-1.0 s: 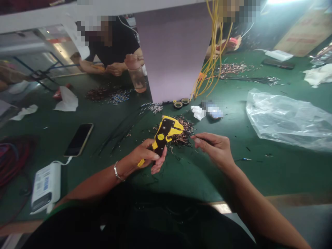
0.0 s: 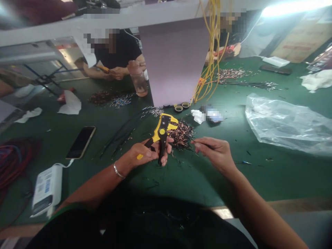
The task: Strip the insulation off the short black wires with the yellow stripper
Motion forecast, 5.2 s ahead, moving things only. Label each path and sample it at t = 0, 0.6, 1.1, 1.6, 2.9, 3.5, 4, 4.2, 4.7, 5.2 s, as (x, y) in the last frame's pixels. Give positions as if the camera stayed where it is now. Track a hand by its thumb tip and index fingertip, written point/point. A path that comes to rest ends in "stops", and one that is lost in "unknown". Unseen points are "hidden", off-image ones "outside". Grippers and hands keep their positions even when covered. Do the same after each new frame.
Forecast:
yellow and black wire stripper: (162, 133) (164, 136) (165, 136) (166, 138) stops
short black wire: (202, 144) (201, 148) (197, 148) (196, 149) (194, 151) (191, 151) (199, 142) stops
left hand: (150, 156)/(172, 143) (157, 160)/(175, 141) (164, 160)/(176, 143) (165, 162)/(175, 146) (170, 159)/(171, 152) (170, 157)/(166, 154) (160, 161)/(170, 154) (159, 163)/(170, 156) (160, 163)/(170, 158) (161, 163)/(168, 158)
right hand: (196, 145)/(191, 145) (195, 147)/(188, 148) (192, 147)/(184, 146) (191, 146)/(186, 150) (189, 149)/(186, 157) (186, 149)/(183, 155) (194, 141)/(191, 145) stops

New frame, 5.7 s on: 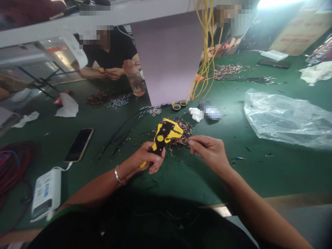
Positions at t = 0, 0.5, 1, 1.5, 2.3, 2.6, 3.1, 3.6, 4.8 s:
left hand: (161, 161)/(163, 157) (158, 163)/(167, 158) (153, 161)/(171, 156) (152, 160)/(171, 154) (154, 159)/(169, 157) (154, 161)/(168, 159) (154, 163)/(167, 159) (154, 164)/(166, 160) (159, 161)/(160, 157)

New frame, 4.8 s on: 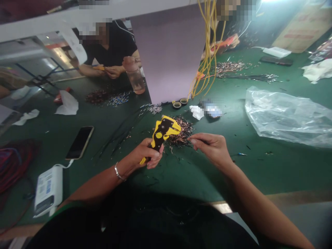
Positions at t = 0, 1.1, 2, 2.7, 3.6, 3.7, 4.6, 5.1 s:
short black wire: (199, 140) (195, 139) (184, 144) stops
left hand: (159, 159)/(160, 155) (149, 156)/(167, 137) (155, 159)/(168, 142) (158, 159)/(166, 145) (164, 155)/(161, 150) (164, 154)/(161, 149) (165, 155)/(168, 146) (163, 150)/(160, 149)
right hand: (191, 140)/(187, 141) (190, 139)/(185, 142) (180, 142)/(176, 150) (179, 143)/(177, 153) (178, 143)/(175, 150) (178, 142)/(173, 147) (179, 141)/(176, 149) (178, 142)/(175, 149)

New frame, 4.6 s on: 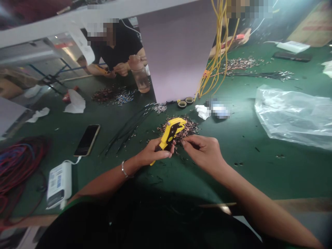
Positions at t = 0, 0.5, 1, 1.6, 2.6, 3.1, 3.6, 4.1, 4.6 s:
yellow and black wire stripper: (169, 137) (167, 135) (163, 133) (164, 136) stops
short black wire: (191, 144) (191, 145) (199, 134) stops
left hand: (171, 155)/(174, 146) (169, 150)/(166, 148) (157, 154)/(171, 148) (155, 156)/(170, 154) (153, 157)/(170, 154) (154, 158)/(170, 155) (154, 158)/(169, 155) (157, 157)/(167, 155) (162, 159)/(167, 157)
right hand: (186, 142)/(182, 150) (185, 142)/(181, 150) (192, 134)/(188, 136) (192, 135)/(188, 137) stops

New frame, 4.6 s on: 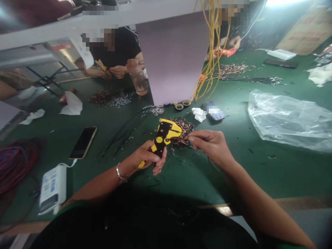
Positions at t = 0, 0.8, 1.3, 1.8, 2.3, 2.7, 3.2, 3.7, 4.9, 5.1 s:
yellow and black wire stripper: (160, 139) (157, 134) (158, 132) (160, 135) (165, 139) (166, 140) (166, 141) (166, 139) (162, 137) (162, 138)
short black wire: (196, 137) (196, 136) (198, 136) (196, 141) (189, 147) (187, 151) (186, 150) (186, 150) (196, 136) (196, 137)
left hand: (160, 160)/(164, 159) (154, 155)/(164, 150) (150, 154)/(169, 143) (153, 161)/(172, 143) (160, 167)/(175, 146) (163, 167)/(172, 152) (165, 164)/(172, 151) (167, 159)/(168, 151) (152, 160)/(171, 153) (153, 161)/(170, 155)
right hand: (189, 139)/(187, 141) (189, 137)/(187, 139) (191, 136)/(189, 143) (190, 140)/(185, 144) (187, 146)/(181, 152) (184, 147)/(180, 156) (183, 149)/(181, 157) (183, 149)/(180, 155) (189, 137)/(186, 139) (189, 138)/(186, 139)

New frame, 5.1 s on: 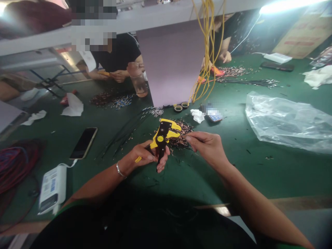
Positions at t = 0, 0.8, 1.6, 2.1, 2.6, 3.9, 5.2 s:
short black wire: (193, 137) (194, 137) (196, 137) (194, 137) (193, 138) (193, 139) (185, 145)
left hand: (152, 160)/(169, 155) (152, 160)/(165, 156) (154, 159)/(163, 155) (154, 161)/(164, 157) (155, 161)/(165, 158) (160, 160)/(164, 156) (160, 143)/(158, 142)
right hand: (187, 138)/(184, 140) (187, 138)/(183, 139) (188, 138)/(185, 138) (188, 139)/(183, 140) (187, 139)/(184, 141) (185, 139)/(182, 143) (179, 145)/(175, 146)

